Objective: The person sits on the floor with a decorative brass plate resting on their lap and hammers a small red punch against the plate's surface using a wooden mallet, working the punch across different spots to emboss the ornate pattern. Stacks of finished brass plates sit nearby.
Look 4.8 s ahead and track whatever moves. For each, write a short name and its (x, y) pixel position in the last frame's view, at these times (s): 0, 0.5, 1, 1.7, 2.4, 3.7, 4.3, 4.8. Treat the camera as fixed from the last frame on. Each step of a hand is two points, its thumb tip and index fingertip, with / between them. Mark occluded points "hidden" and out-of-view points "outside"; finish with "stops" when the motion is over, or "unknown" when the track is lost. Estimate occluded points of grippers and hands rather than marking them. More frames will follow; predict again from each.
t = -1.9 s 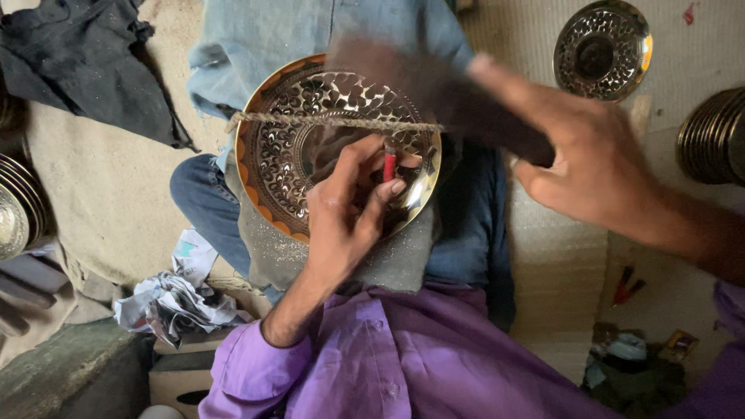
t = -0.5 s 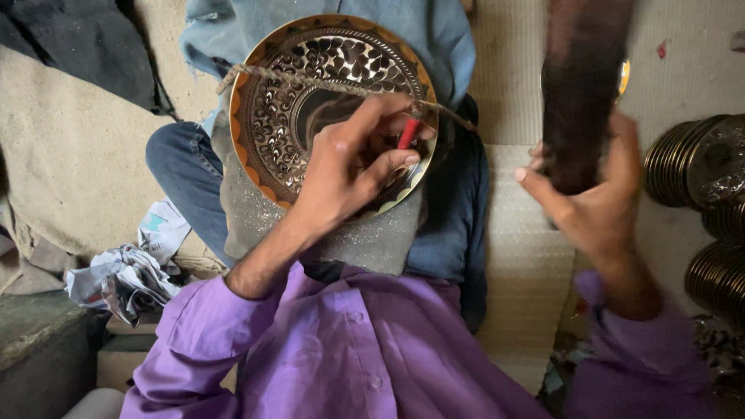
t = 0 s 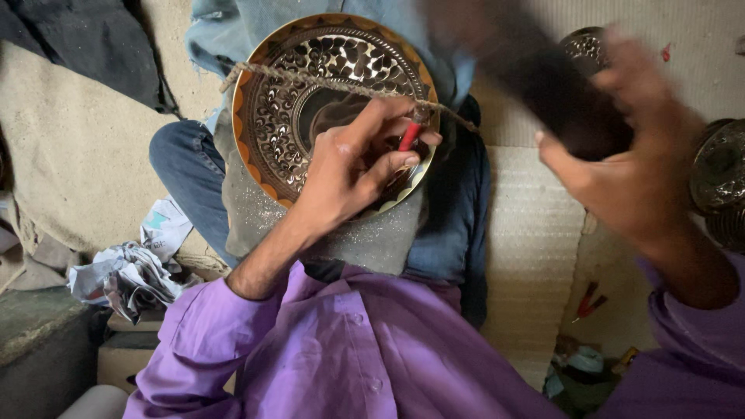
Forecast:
dark wooden mallet: (541, 76) (479, 105) (536, 77) (513, 90) (634, 64) (569, 187) (496, 169) (535, 154)
small red punch: (410, 135) (407, 134) (404, 136) (398, 137) (393, 130) (404, 165) stops
left hand: (411, 155)/(413, 106) (408, 155)/(410, 104) (404, 155)/(410, 108) (400, 155)/(405, 115) (394, 149)/(397, 102) (401, 189)/(429, 144) (403, 189)/(434, 142) (398, 182)/(434, 143)
right hand: (546, 140)/(594, 58) (531, 161)/(512, 71) (531, 160)/(543, 55) (515, 152)/(523, 48) (526, 129)/(559, 61) (501, 226)/(557, 192) (513, 211)/(538, 183) (501, 208)/(533, 167)

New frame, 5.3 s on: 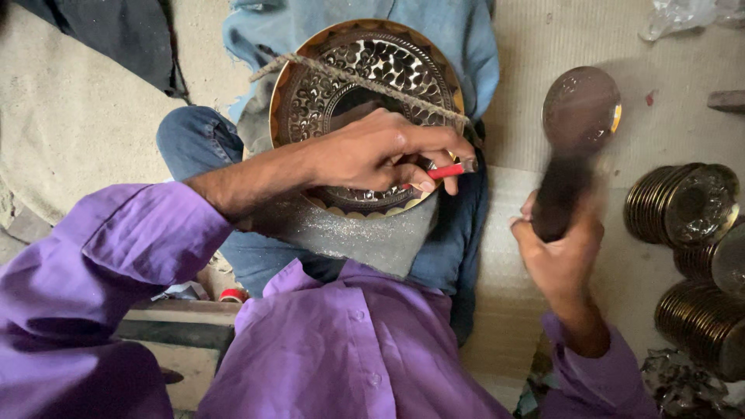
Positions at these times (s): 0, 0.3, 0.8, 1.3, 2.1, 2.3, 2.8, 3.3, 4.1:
dark wooden mallet: (568, 169) (515, 171) (578, 169) (633, 167) (527, 238) (534, 257) (548, 283) (496, 225) (496, 221)
small red punch: (443, 172) (441, 173) (441, 173) (443, 169) (433, 187) (432, 198) stops
left hand: (427, 181)/(473, 155) (424, 177)/(474, 154) (423, 179)/(473, 158) (436, 182)/(476, 151) (418, 201)/(463, 179) (417, 210)/(465, 194) stops
right hand: (514, 217)/(574, 166) (521, 217)/(550, 171) (523, 221)/(557, 176) (538, 216)/(622, 167) (459, 251)/(496, 236) (471, 263)/(520, 253) (492, 265)/(535, 274) (486, 253)/(528, 237) (493, 254)/(527, 235)

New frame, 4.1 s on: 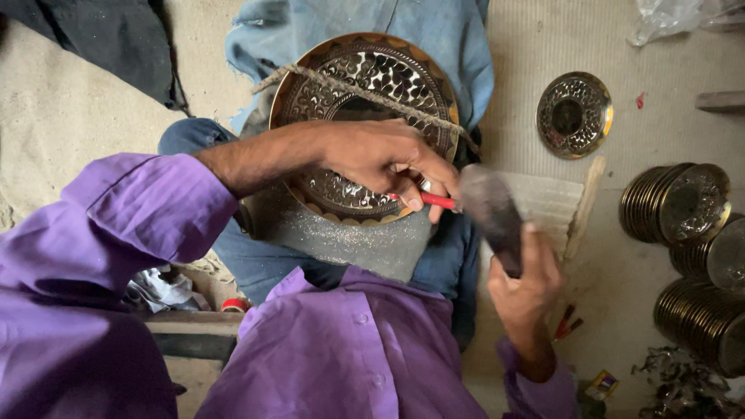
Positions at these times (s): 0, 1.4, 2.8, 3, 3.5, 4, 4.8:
dark wooden mallet: (497, 223) (504, 186) (451, 37) (460, 53) (446, 33) (471, 60) outside
small red punch: (432, 199) (381, 127) (382, 115) stops
left hand: (419, 213)/(467, 199) (399, 144)/(380, 100) (392, 126)/(373, 102) (392, 127)/(373, 100) (393, 129)/(374, 110) (393, 129)/(375, 108) (389, 129)/(373, 101)
right hand: (495, 256)/(528, 237) (460, 206)/(495, 185) (509, 90)/outside (513, 95)/outside (516, 84)/(462, 9) (504, 87)/(466, 7) (524, 81)/(477, 0)

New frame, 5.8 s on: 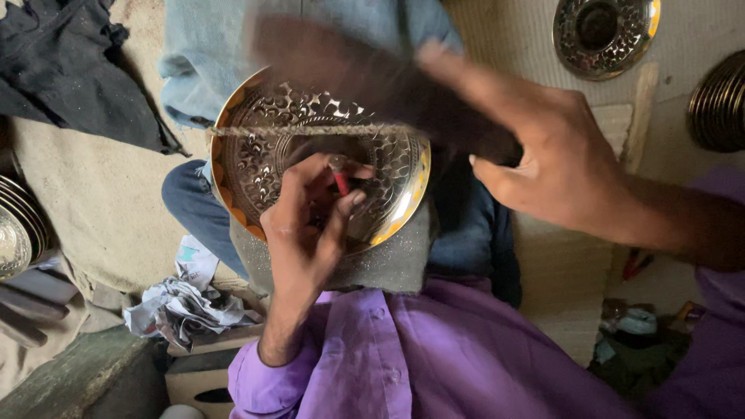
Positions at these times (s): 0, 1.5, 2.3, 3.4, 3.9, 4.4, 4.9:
dark wooden mallet: (390, 91) (385, 129) (406, 132) (393, 144) (389, 128) (349, 122) (352, 128)
small red punch: (341, 182) (341, 185) (309, 181) hidden hidden (300, 182) (299, 183)
left hand: (355, 191)/(337, 165) (353, 194)/(334, 167) (326, 199)/(291, 158) (315, 204)/(262, 182) (319, 193)/(276, 181) (318, 189)/(277, 173) (314, 187)/(278, 174)
right hand: (497, 162)/(421, 106) (508, 151)/(420, 111) (486, 168)/(439, 107) (423, 132)/(339, 134) (435, 128)/(324, 93) (445, 127)/(339, 74) (443, 126)/(335, 97)

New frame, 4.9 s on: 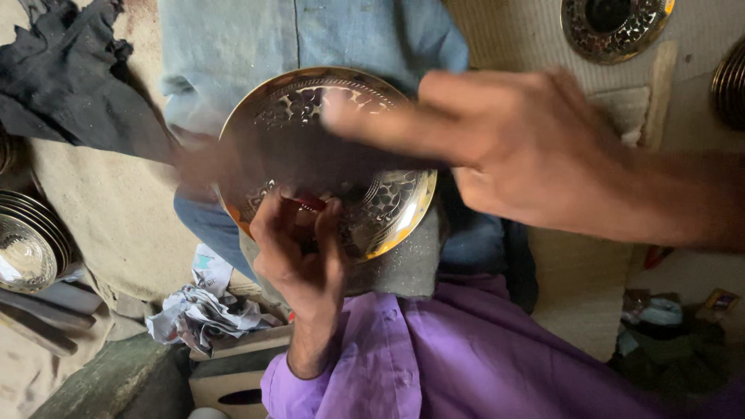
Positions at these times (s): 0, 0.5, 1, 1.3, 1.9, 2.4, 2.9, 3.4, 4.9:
dark wooden mallet: (361, 151) (384, 145) (316, 122) (370, 151) (361, 129) (551, 223) (609, 308) (665, 369) (522, 256)
small red punch: (311, 203) (308, 203) (302, 205) (299, 211) (224, 237) (374, 237) (410, 278) stops
left hand: (326, 205)/(290, 195) (325, 209)/(281, 193) (318, 210)/(276, 192) (315, 209)/(265, 195) (262, 232)/(197, 230) (375, 255)/(389, 209) (392, 295)/(448, 276) (391, 293)/(448, 282) (393, 296)/(447, 289)
right hand: (454, 142)/(342, 125) (456, 144)/(339, 107) (454, 138)/(326, 111) (454, 143)/(326, 89) (447, 170)/(399, 91) (473, 259)/(509, 233) (514, 302)/(560, 297) (549, 319)/(604, 320) (526, 283)/(564, 263)

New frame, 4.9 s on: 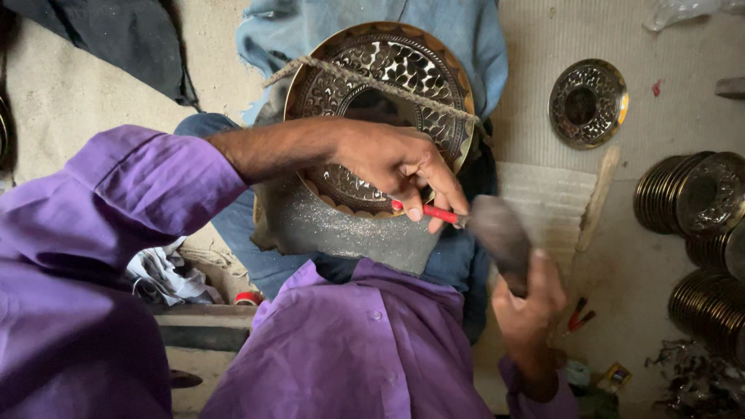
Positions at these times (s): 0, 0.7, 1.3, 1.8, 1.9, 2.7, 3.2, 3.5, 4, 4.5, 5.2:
dark wooden mallet: (503, 244) (572, 268) (629, 317) (550, 237) (528, 200) (557, 26) (486, 11) (462, 21) (441, 68) (447, 64) (464, 51)
small red punch: (433, 212) (433, 212) (439, 208) (412, 122) (393, 126) (403, 127) (400, 127) stops
left hand: (414, 223)/(465, 223) (415, 218)/(465, 218) (418, 219)/(468, 214) (422, 148)/(423, 101) (412, 149)/(399, 101) (405, 142)/(403, 104) (404, 145)/(396, 106) (405, 139)/(389, 105) (405, 139)/(389, 112) (401, 138)/(390, 108) (402, 135)/(396, 100)
right hand: (500, 270)/(537, 253) (515, 270)/(534, 262) (535, 272)/(613, 282) (475, 221)/(501, 217) (465, 205)/(489, 198) (519, 123)/(607, 12) (497, 113)/(469, 26) (519, 95)/outside (515, 116)/(469, 41) (516, 110)/(473, 25) (523, 129)/(477, 53)

